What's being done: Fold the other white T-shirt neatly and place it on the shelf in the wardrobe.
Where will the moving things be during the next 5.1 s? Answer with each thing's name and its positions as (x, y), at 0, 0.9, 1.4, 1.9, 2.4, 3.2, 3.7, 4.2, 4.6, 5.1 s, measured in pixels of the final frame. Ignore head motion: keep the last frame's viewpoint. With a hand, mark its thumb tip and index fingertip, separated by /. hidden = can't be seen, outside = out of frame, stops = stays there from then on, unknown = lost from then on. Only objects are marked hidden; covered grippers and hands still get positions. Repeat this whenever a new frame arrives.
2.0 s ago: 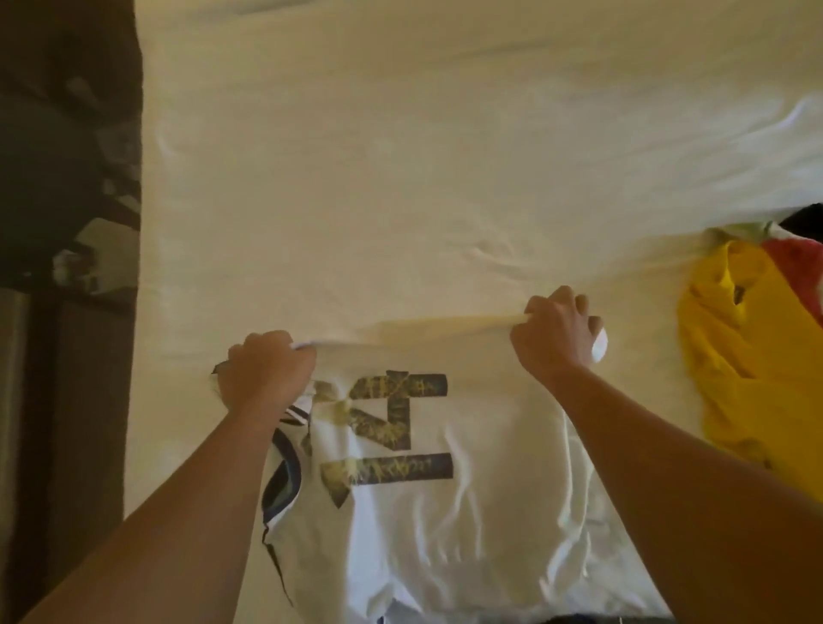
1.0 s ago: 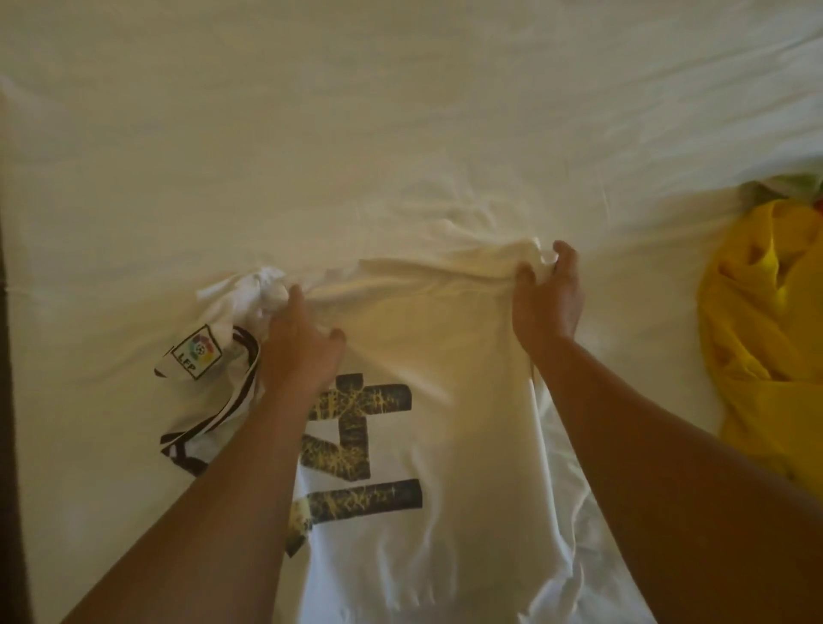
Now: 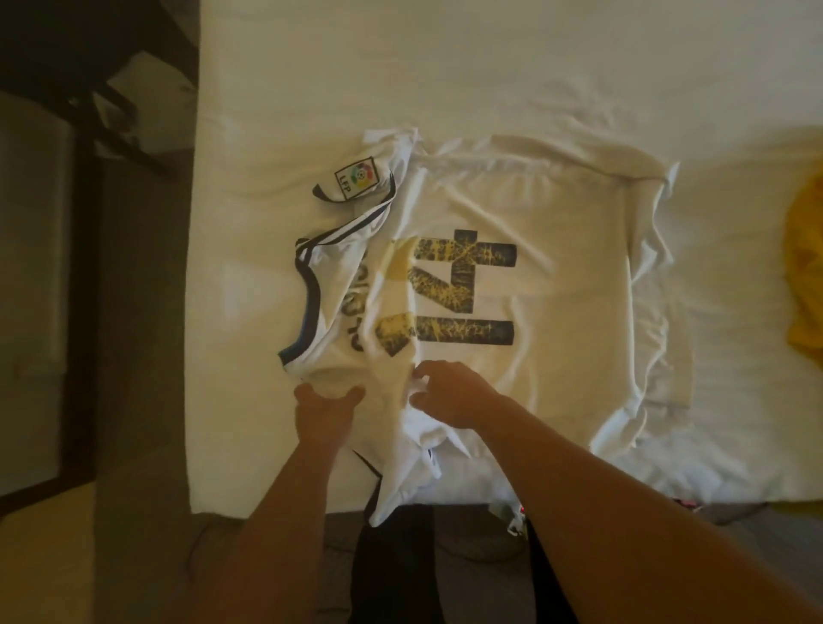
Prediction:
white number 14 football jersey: (495, 299) (480, 296) (476, 299) (476, 305) (469, 311) (458, 308) (436, 290) (452, 267) (459, 261) (466, 259)
left hand: (371, 376)/(310, 386) (294, 391)/(300, 405) (323, 420)/(325, 418) (323, 442)/(332, 447) (296, 471)/(303, 449) (283, 399)/(273, 408) (280, 348)/(277, 352) (278, 211)/(274, 216) (324, 100)/(326, 103) (348, 130)/(337, 138)
right hand: (413, 395)/(413, 369) (372, 405)/(383, 379) (354, 423)/(392, 447) (380, 441)/(385, 436) (358, 457)/(347, 462) (339, 350)/(353, 349) (304, 241)/(305, 226) (344, 146)/(344, 136) (377, 113)/(381, 121) (380, 103)/(392, 109)

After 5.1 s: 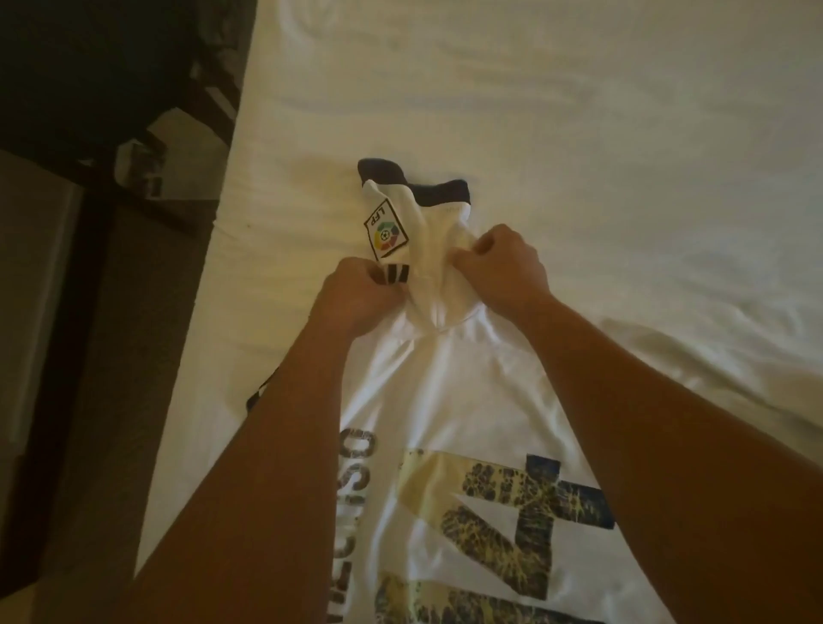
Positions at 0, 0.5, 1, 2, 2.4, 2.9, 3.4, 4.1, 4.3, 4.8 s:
white number 14 football jersey: (572, 540) (528, 517) (506, 490) (556, 546) (581, 533) (592, 547) (615, 583) (578, 562) (580, 570) (569, 619)
left hand: (412, 284)/(394, 291) (323, 273)/(327, 296) (297, 277)/(298, 290) (611, 356)/(616, 323) (641, 298)/(623, 285) (717, 615)/(697, 551) outside outside outside outside
right hand: (461, 252)/(475, 255) (430, 199)/(421, 190) (390, 163)/(377, 146) outside outside outside outside outside outside outside

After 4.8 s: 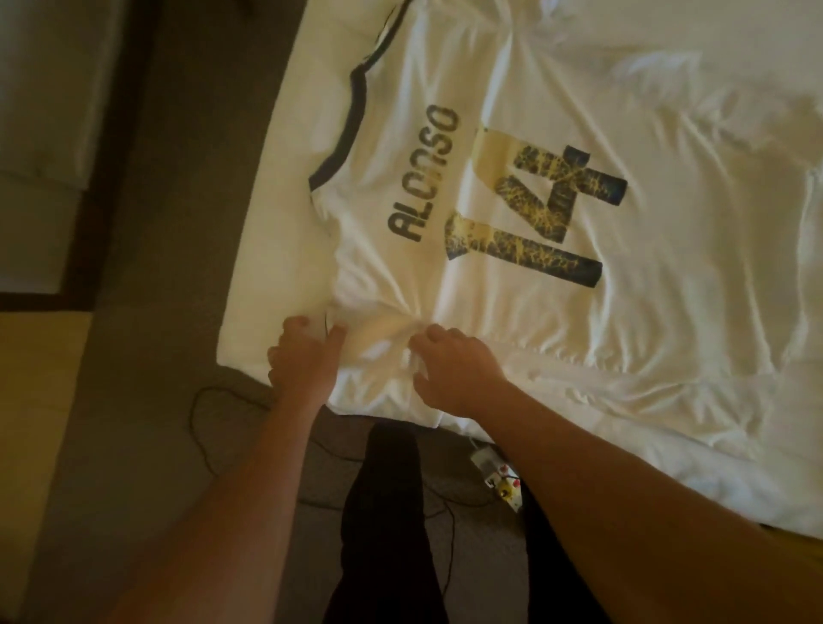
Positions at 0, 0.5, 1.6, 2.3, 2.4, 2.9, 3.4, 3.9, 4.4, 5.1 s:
white number 14 football jersey: (585, 229) (582, 229) (596, 228) (586, 167) (586, 163) (591, 174) (594, 169) (580, 160) (578, 153) (562, 113)
left hand: (340, 322)/(311, 324) (329, 344)/(307, 340) (432, 333)/(444, 339) (485, 164)/(490, 177) (486, 165)/(487, 173) (574, 268)/(558, 220) (482, 242)/(464, 190) (443, 171)/(444, 167) (384, 145)/(359, 137) (351, 181)/(344, 189)
right hand: (415, 369)/(412, 346) (513, 397)/(514, 366) (711, 404)/(703, 393) (753, 254)/(743, 246) (760, 246)/(750, 239) (690, 276)/(718, 243) (620, 272)/(618, 237) (523, 220)/(525, 205) (489, 110)/(503, 117) (437, 98)/(409, 51)

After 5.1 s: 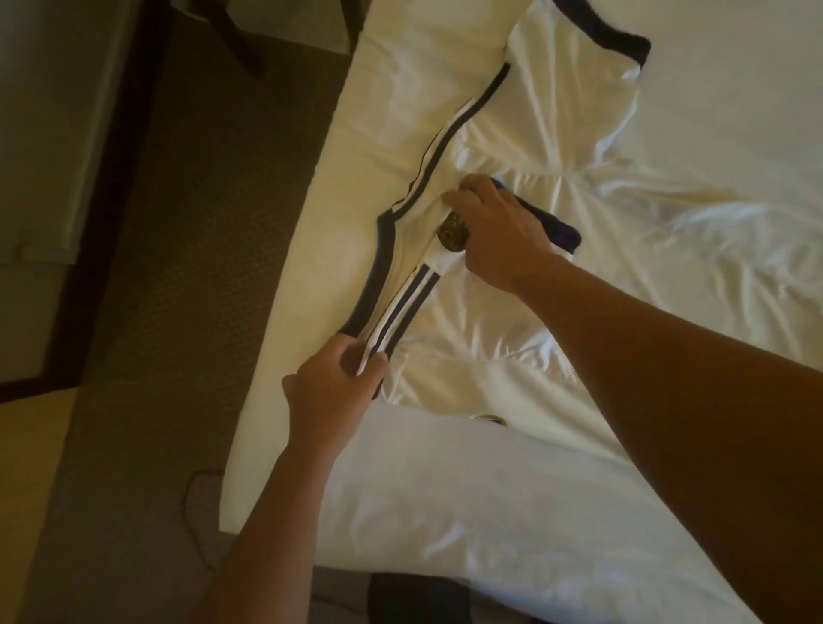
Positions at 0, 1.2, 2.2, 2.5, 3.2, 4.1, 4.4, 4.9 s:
white number 14 football jersey: (624, 289) (633, 339) (644, 335) (645, 327) (623, 319) (614, 366) (637, 369) (638, 356)
left hand: (378, 350)/(371, 361) (378, 357)/(379, 328) (458, 377)/(431, 375) (591, 278)/(575, 284) (603, 184)/(614, 167) (556, 350)/(549, 355) (635, 367)/(610, 355) (671, 358)/(653, 304)
right hand: (476, 244)/(446, 192) (555, 404)/(553, 400) (583, 386)/(577, 364) (740, 328)/(726, 316) outside outside outside outside

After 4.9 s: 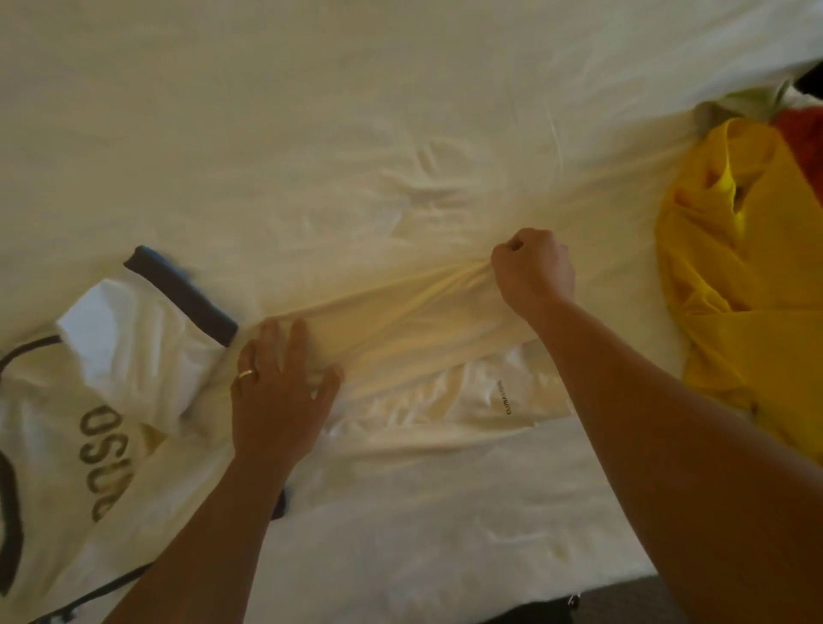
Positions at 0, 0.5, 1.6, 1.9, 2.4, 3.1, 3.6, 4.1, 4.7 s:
white number 14 football jersey: (309, 386) (309, 390) (272, 416) (228, 432) (232, 434) (227, 449) (253, 420) (255, 435) (243, 450)
left hand: (330, 371)/(295, 331) (344, 369)/(297, 329) (128, 523)/(89, 490) (87, 524)/(76, 486) (57, 531)/(65, 528) outside outside (80, 530)/(75, 548) (32, 542)/(39, 525)
right hand: (515, 254)/(507, 261) (502, 234)/(514, 226) (147, 314)/(185, 281) (89, 342)/(91, 338) (146, 501)/(185, 481) (133, 388)/(145, 407) (140, 352)/(153, 339) (156, 516)/(166, 531) (70, 623)/(77, 542)

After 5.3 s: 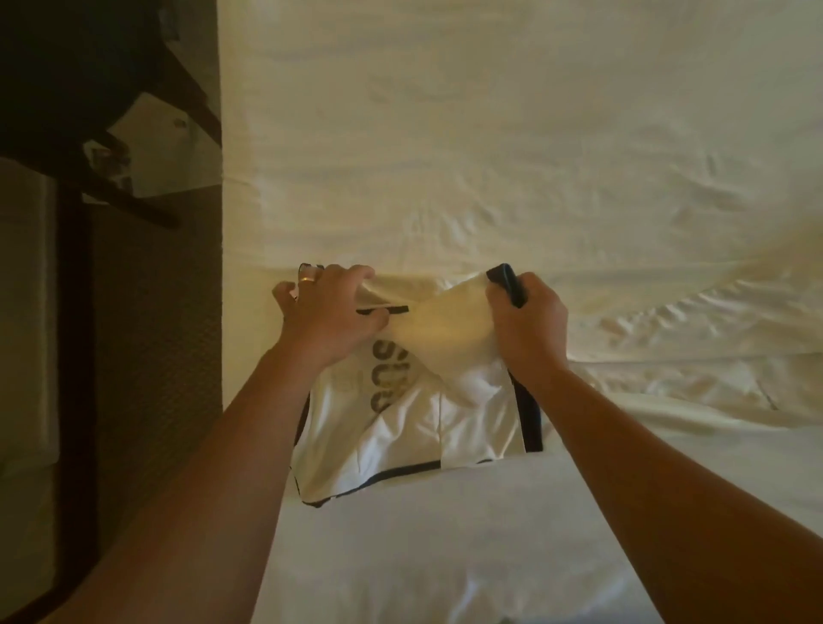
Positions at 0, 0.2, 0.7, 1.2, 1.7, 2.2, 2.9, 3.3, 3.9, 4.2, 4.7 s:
white number 14 football jersey: (559, 360) (561, 359) (558, 363) (556, 356) (529, 358) (527, 360) (481, 371) (426, 380) (424, 371) stops
left hand: (386, 305)/(374, 272) (391, 294)/(368, 298) (356, 285)/(338, 256) (438, 342)/(418, 288) (735, 437)/(718, 396) (810, 424)/(818, 409) (578, 440)/(575, 433) (353, 459)/(336, 487) (334, 406)/(306, 383) (376, 326)/(348, 285) (407, 428)/(373, 377)
right hand: (499, 284)/(501, 300) (534, 277)/(528, 299) (506, 285)/(520, 289) (489, 346)/(501, 294) (764, 304)/(753, 282) (791, 283)/(782, 276) (549, 276)/(562, 273) (346, 299)/(354, 294) (388, 292)/(392, 290) (465, 324)/(477, 280) (469, 415)/(476, 357)

